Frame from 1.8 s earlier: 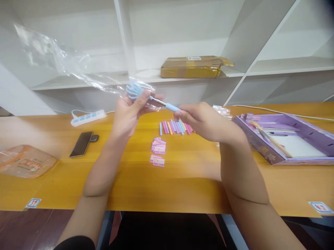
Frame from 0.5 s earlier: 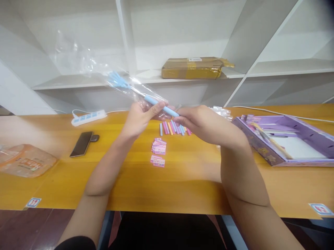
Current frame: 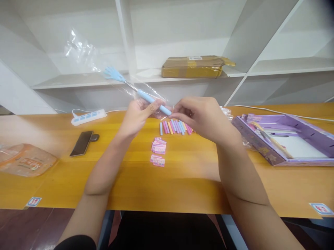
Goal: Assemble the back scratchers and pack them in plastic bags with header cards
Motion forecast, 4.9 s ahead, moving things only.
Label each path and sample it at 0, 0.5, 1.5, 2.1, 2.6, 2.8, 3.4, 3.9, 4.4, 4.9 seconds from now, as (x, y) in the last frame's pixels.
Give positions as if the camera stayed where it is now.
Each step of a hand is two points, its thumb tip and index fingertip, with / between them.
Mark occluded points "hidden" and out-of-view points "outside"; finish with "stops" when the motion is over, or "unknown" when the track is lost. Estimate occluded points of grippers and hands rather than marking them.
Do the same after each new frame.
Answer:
blue back scratcher with grip: (137, 90) (140, 85) (142, 83) (156, 87) (150, 89) (149, 89) (146, 87) (146, 89) (146, 91) (150, 90)
clear plastic bag: (117, 78) (130, 76) (138, 78) (152, 76) (143, 78) (142, 78) (137, 74) (129, 68) (132, 70) (142, 71)
left hand: (166, 98)/(166, 105) (175, 113)/(168, 118) (159, 99)/(157, 97) (167, 110)/(169, 107) (171, 130)/(168, 111) (172, 130)/(169, 111) (171, 128)/(168, 109) (172, 131)/(169, 109) (169, 132)/(168, 112) (166, 131)/(166, 114)
right hand: (167, 115)/(177, 118) (166, 114)/(172, 108) (167, 139)/(168, 121) (168, 119)/(172, 121) (170, 114)/(168, 115) (171, 114)/(167, 114) (164, 122)/(177, 117) (163, 127)/(180, 128) (167, 120)/(175, 130) (167, 121)/(175, 131)

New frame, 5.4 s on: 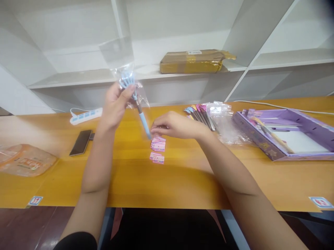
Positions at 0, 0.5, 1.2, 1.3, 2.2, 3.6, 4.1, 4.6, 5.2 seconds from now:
blue back scratcher with grip: (138, 106) (138, 142) (139, 141) (139, 141) (146, 145) (145, 145) (143, 143) stops
clear plastic bag: (131, 90) (136, 131) (138, 130) (138, 131) (146, 132) (146, 133) (143, 133) stops
pink header card: hidden hidden (157, 143) (156, 143) (152, 109) (146, 115) (143, 121) stops
left hand: (136, 86)/(137, 88) (144, 101)/(137, 102) (142, 103)/(138, 104) (141, 103)/(138, 104) (157, 108)/(149, 110) (155, 105)/(148, 102) (152, 104)/(147, 99) stops
right hand: (151, 132)/(155, 138) (143, 155)/(140, 157) (162, 165)/(159, 154) (162, 163)/(159, 153) (160, 110)/(156, 113) (158, 111)/(147, 109) (155, 118)/(147, 118) (155, 120)/(143, 119) (155, 118)/(140, 119)

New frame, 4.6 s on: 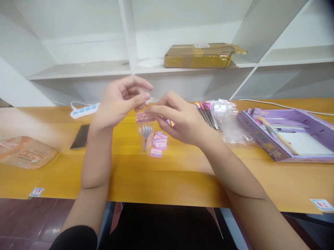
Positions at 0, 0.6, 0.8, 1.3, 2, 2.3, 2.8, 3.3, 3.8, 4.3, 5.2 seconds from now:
left hand: (155, 96)/(149, 91) (155, 97)/(151, 92) (158, 99)/(152, 94) (153, 93)/(148, 90) (155, 107)/(148, 106) (155, 111)/(148, 110) (152, 116)/(150, 114) (154, 118)/(154, 110) (150, 118)/(156, 110) (150, 117)/(154, 109) (146, 121)/(150, 106)
right hand: (158, 115)/(146, 114) (159, 113)/(143, 113) (158, 115)/(140, 114) (146, 121)/(151, 109) (148, 119)/(157, 124) (146, 120)/(152, 124) (145, 119)/(155, 125) (148, 116)/(160, 121) (149, 116)/(159, 120) (152, 115)/(164, 120) (144, 138)/(143, 135)

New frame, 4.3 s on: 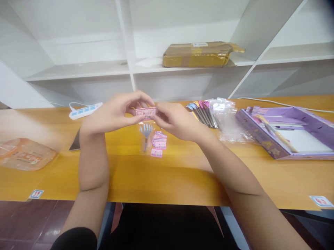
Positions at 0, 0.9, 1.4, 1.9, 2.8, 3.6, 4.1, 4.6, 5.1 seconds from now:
blue back scratcher with grip: (146, 138) (144, 136) (151, 119) (316, 72) (280, 130) stops
clear plastic bag: (146, 130) (143, 131) (150, 112) (331, 49) (277, 126) stops
pink header card: (146, 111) (141, 117) (151, 89) outside (256, 107) stops
blue handle grip: hidden hidden hidden (163, 121) (163, 121) (163, 121) (162, 121) (158, 121) (155, 120)
left hand: (149, 117)/(153, 109) (144, 121)/(149, 106) (144, 114)/(141, 92) (145, 114)/(143, 98) (145, 121)/(144, 106) (151, 123)/(150, 114) (161, 124)/(165, 125) (157, 128)/(155, 124) (152, 126)/(150, 122)
right hand: (151, 115)/(163, 120) (143, 138)/(142, 135) (151, 124)/(152, 125) (303, 81)/(300, 69) (285, 115)/(285, 117) (233, 96)/(231, 100) (203, 110)/(205, 112) (197, 116)/(202, 113) unknown

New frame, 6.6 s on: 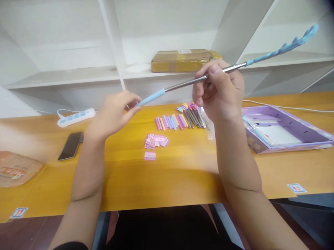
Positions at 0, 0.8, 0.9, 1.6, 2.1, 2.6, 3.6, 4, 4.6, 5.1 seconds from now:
blue handle grip: (151, 98) (152, 94) (153, 93) (155, 93) (158, 94) (155, 95) (118, 80) (113, 97) (110, 109) (111, 111)
telescopic shaft with blue claw: (230, 69) (233, 67) (235, 66) (234, 67) (233, 67) (227, 70) (182, 74) (180, 89) (176, 95) (170, 98)
left hand: (138, 108)/(140, 108) (136, 101)/(141, 99) (137, 102)/(142, 99) (138, 101)/(142, 100) (141, 102)/(145, 100) (139, 102)/(144, 101) (104, 77)/(106, 89) (110, 83)/(105, 95) (94, 66)/(106, 103) (104, 79)/(100, 105)
right hand: (210, 64)/(188, 73) (218, 59)/(202, 78) (218, 60)/(204, 77) (221, 59)/(205, 76) (222, 58)/(204, 78) (211, 61)/(198, 80) (210, 65)/(215, 77) (202, 87)/(212, 90) (196, 90)/(206, 92) (184, 95)/(195, 98)

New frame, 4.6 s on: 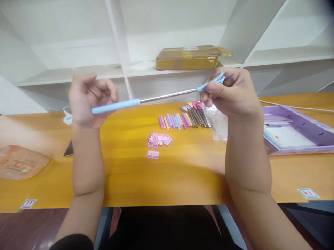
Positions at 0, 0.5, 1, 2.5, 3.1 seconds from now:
blue handle grip: (116, 106) (117, 108) (126, 109) (124, 107) (92, 91)
telescopic shaft with blue claw: (183, 92) (176, 96) (170, 102) (156, 100) (176, 76)
left hand: (100, 62)/(111, 100) (109, 76)/(105, 102) (113, 73)/(118, 99) (129, 110)/(120, 118) (93, 96)/(90, 101)
right hand: (204, 87)/(213, 90) (191, 93)/(201, 96) (173, 101)/(184, 104) (171, 98)/(164, 97) (233, 61)/(246, 72)

